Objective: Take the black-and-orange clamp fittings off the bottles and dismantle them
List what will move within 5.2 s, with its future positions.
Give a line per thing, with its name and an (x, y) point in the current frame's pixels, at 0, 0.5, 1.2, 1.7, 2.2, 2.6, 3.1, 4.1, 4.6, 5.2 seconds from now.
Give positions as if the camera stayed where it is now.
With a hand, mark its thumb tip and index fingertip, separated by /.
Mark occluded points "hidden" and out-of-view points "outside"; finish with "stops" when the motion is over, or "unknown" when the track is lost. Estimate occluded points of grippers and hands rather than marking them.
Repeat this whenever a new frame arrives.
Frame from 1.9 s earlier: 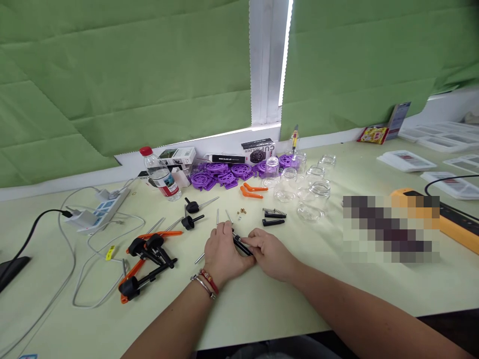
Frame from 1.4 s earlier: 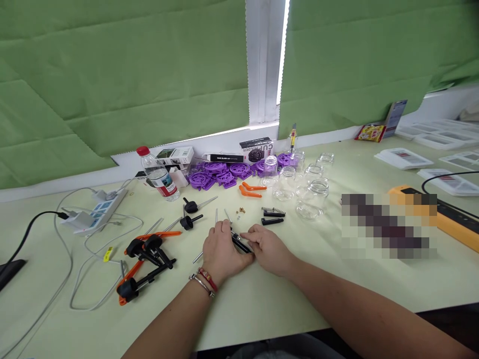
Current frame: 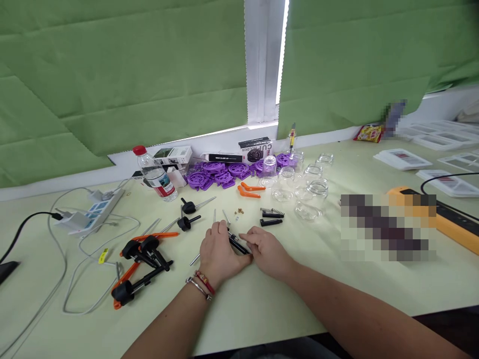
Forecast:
black pump cap with metal rod: (232, 239) (232, 238) (231, 239) (232, 239) (215, 232) (210, 235) (208, 237) (200, 237) stops
black plastic handle: (239, 246) (240, 245) (240, 245) (240, 245) (234, 251) (230, 252) (234, 252) (268, 234) stops
metal coil spring: hidden hidden hidden hidden hidden hidden hidden (248, 244) (246, 239) (238, 234)
left hand: (248, 252)/(229, 224) (248, 252)/(229, 224) (249, 252)/(229, 223) (249, 252)/(227, 221) (249, 259)/(226, 226) (245, 260)/(224, 239) (232, 251)/(220, 240) (243, 246)/(243, 253) (240, 246)/(242, 247) (234, 245)/(240, 246)
right hand: (249, 244)/(235, 245) (248, 244)/(237, 249) (248, 246)/(238, 250) (251, 244)/(243, 248) (258, 249)/(254, 251) (255, 245)/(244, 233) (248, 251)/(244, 248) (277, 234)/(272, 234) (262, 243)/(254, 242) (246, 234)/(240, 236)

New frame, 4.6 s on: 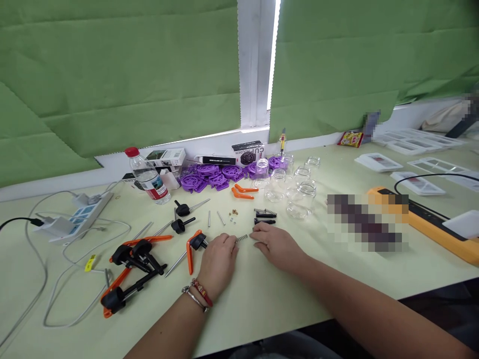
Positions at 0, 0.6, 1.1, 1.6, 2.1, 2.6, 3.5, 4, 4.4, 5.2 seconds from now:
black pump cap with metal rod: (198, 240) (198, 240) (198, 240) (198, 240) (198, 240) (197, 236) (209, 241) (222, 259) (206, 237) (222, 216)
orange angled lever: (189, 249) (189, 249) (189, 249) (189, 249) (189, 249) (194, 245) (204, 236) (210, 260) (194, 262) (203, 247)
metal coil spring: (242, 238) (235, 234) (253, 197) (260, 206) (263, 211) stops
silver metal pin: hidden hidden hidden hidden hidden hidden (221, 246) (228, 247) (224, 237) (216, 217)
left hand: (235, 246)/(238, 247) (230, 245)/(236, 247) (231, 248)/(236, 248) (232, 247)/(237, 248) (232, 247)/(236, 251) (196, 229)/(198, 224) (218, 243)/(220, 240) (227, 264)/(232, 259) (210, 239)/(214, 227) (211, 240)/(208, 228)
right hand: (257, 243)/(249, 242) (241, 235)/(236, 237) (253, 202)/(248, 200) (258, 205)/(254, 202) (269, 202)/(262, 200) (274, 210)/(267, 210) (226, 249)/(229, 257) (226, 240)/(231, 243) (218, 221)/(217, 225) (225, 217)/(226, 216)

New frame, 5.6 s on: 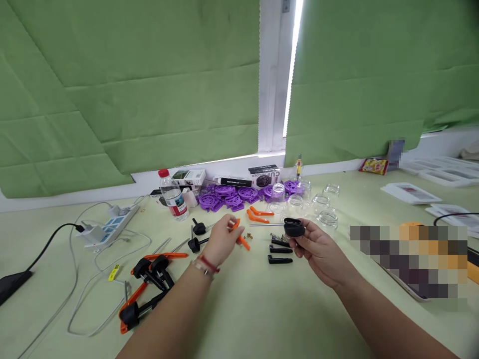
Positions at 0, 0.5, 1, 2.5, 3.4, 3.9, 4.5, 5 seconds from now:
black pump cap with metal rod: (294, 227) (284, 225) (210, 230) stops
orange angled lever: (238, 232) (248, 221) (245, 216) stops
black pump cap with metal rod: (160, 264) (160, 264) (158, 267) (238, 261) (236, 248) (240, 261) stops
orange angled lever: (138, 292) (138, 292) hidden (230, 251) (232, 239) hidden hidden hidden
black plastic handle: (169, 280) (169, 280) (169, 280) (254, 271) (248, 268) (245, 271) (242, 272) (246, 273)
left hand: (242, 226)/(238, 226) (246, 213)/(240, 212) (158, 258)/(159, 253) (233, 254)/(245, 258) (252, 269)/(239, 239) (257, 287)/(237, 245) (250, 279)/(234, 248) (253, 276)/(235, 246)
right hand: (294, 233)/(293, 223) (283, 230)/(283, 219) (219, 229)/(215, 225) (257, 266)/(252, 280) (252, 272)/(248, 280) (245, 275)/(244, 262) (246, 272)/(244, 251) (254, 269)/(243, 272)

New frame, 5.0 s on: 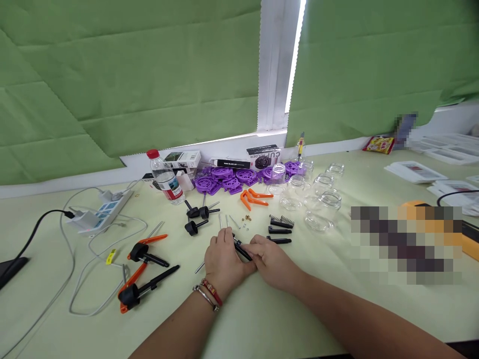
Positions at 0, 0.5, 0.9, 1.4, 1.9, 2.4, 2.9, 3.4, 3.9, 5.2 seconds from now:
black pump cap with metal rod: (237, 243) (237, 244) (236, 244) (237, 244) (236, 243) (226, 241) (218, 237) (215, 241) (207, 237) (207, 240)
black plastic handle: (244, 252) (245, 252) (244, 252) (244, 252) (244, 252) (238, 256) (236, 259) (237, 258) (266, 253) (271, 247)
left hand: (251, 256)/(233, 228) (251, 256)/(233, 228) (252, 256)/(233, 228) (253, 256)/(233, 228) (253, 255)/(232, 228) (249, 261)/(226, 229) (247, 267)/(228, 247) (243, 264)/(224, 250) (236, 252)/(224, 232) (250, 248)/(252, 244)
right hand: (252, 250)/(241, 253) (253, 252)/(240, 252) (254, 252)/(240, 254) (255, 253)/(241, 256) (256, 253)/(243, 257) (260, 256)/(248, 254) (257, 257)/(245, 238) (243, 262)/(245, 269) (273, 257)/(272, 263) (276, 242)/(272, 244)

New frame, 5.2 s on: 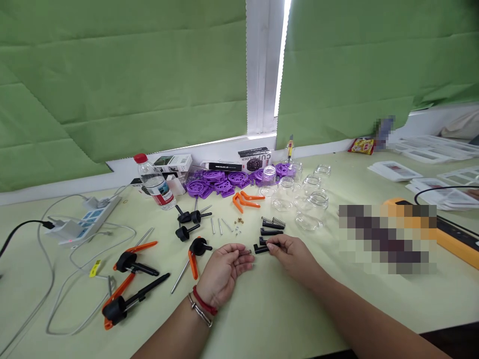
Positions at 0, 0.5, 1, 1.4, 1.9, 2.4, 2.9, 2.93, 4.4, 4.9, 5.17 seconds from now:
black pump cap with metal rod: (199, 246) (199, 246) (199, 246) (199, 246) (199, 246) (199, 246) (199, 246) (199, 246) (204, 247) (221, 245) (226, 248)
orange angled lever: (192, 259) (192, 259) (192, 259) (192, 259) (192, 259) (192, 259) (192, 259) (192, 259) (200, 262) (214, 265) (215, 268)
metal coil spring: (245, 253) (236, 253) hidden hidden hidden (265, 218) (266, 218) (266, 218) (275, 219) stops
silver metal pin: hidden hidden hidden hidden hidden hidden hidden hidden (214, 249) (233, 250) (237, 254)
left hand: (242, 252)/(244, 248) (237, 251)/(236, 249) (236, 251)/(237, 250) (235, 252)/(238, 252) (235, 252)/(237, 252) (236, 253)/(238, 252) (237, 251)/(238, 251) (237, 251)/(238, 251) (208, 250)/(200, 253) (227, 252)/(230, 245) (231, 254)/(237, 244)
right hand: (268, 245)/(264, 247) (269, 247)/(264, 247) (254, 216)/(254, 219) (259, 205)/(254, 206) (253, 212)/(251, 214) (267, 211)/(265, 217) (272, 220)/(267, 224) (272, 219)/(267, 224) (290, 222)/(284, 227) (250, 249)/(240, 230) (240, 278)/(228, 239)

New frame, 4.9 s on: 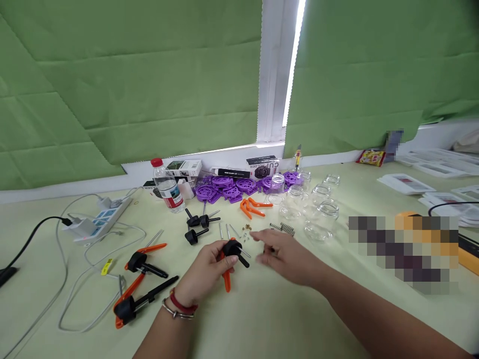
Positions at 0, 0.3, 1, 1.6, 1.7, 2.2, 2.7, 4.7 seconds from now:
black pump cap with metal rod: (232, 249) (237, 252) (248, 280) (207, 233) (206, 234) (241, 234) (248, 202) (194, 227)
orange angled lever: (225, 269) (227, 272) (231, 283) (205, 255) (208, 254) (228, 257) (220, 251) (236, 206)
silver metal pin: (245, 254) (249, 259) (249, 263) (228, 232) (229, 232) stops
left hand: (239, 256)/(241, 250) (243, 258)/(248, 249) (251, 292)/(254, 287) (203, 228)/(213, 233) (199, 227)/(210, 232) (234, 244)/(236, 242) (224, 235)/(218, 242) unknown
right hand: (261, 255)/(251, 236) (252, 283)/(239, 244) (243, 248)/(251, 258) (237, 234)/(234, 240) (236, 235)/(233, 240) (246, 236)/(244, 232) (256, 204)/(249, 197) (250, 213)/(249, 216)

